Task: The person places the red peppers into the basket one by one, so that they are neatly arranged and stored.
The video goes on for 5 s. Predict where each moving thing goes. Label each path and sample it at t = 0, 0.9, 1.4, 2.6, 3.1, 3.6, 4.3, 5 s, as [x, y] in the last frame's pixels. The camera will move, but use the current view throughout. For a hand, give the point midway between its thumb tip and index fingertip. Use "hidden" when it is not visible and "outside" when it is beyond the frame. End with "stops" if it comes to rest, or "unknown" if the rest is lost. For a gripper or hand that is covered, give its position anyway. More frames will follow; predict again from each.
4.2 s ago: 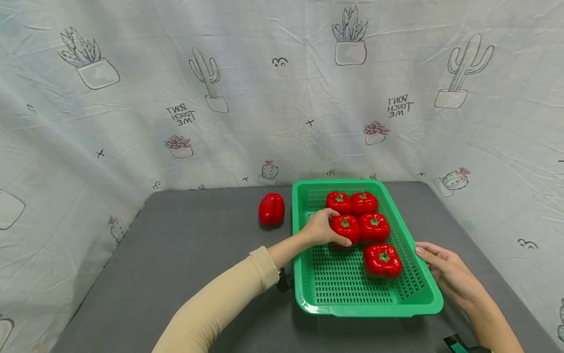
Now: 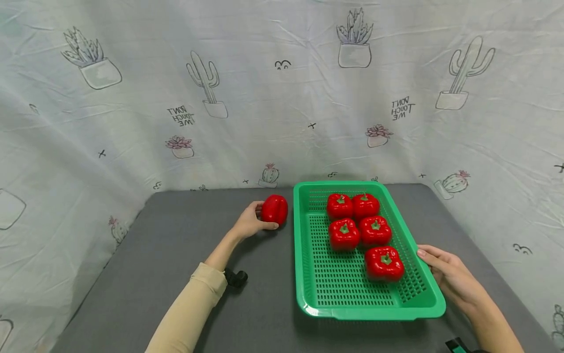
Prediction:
red bell pepper: [274, 211] [262, 203] [275, 209] [303, 226] [325, 229] [342, 250] [347, 257] [350, 261]
left hand: [267, 215] [252, 197] [270, 202] [302, 218] [327, 222] [347, 248] [352, 256] [351, 263]

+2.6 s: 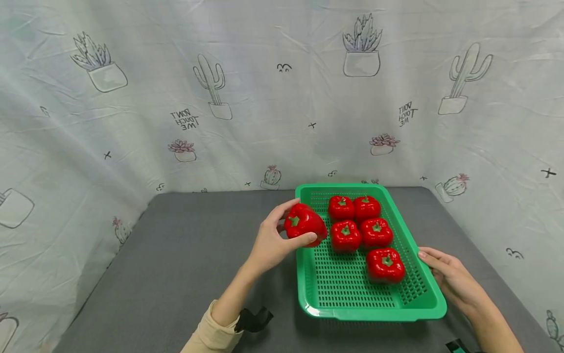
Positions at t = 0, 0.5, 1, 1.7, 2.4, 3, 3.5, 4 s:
red bell pepper: [305, 226] [326, 229] [343, 250] [348, 257] [351, 261] [355, 263] [354, 264] hidden
left hand: [303, 218] [328, 222] [348, 248] [353, 256] [352, 264] [347, 263] [347, 265] unknown

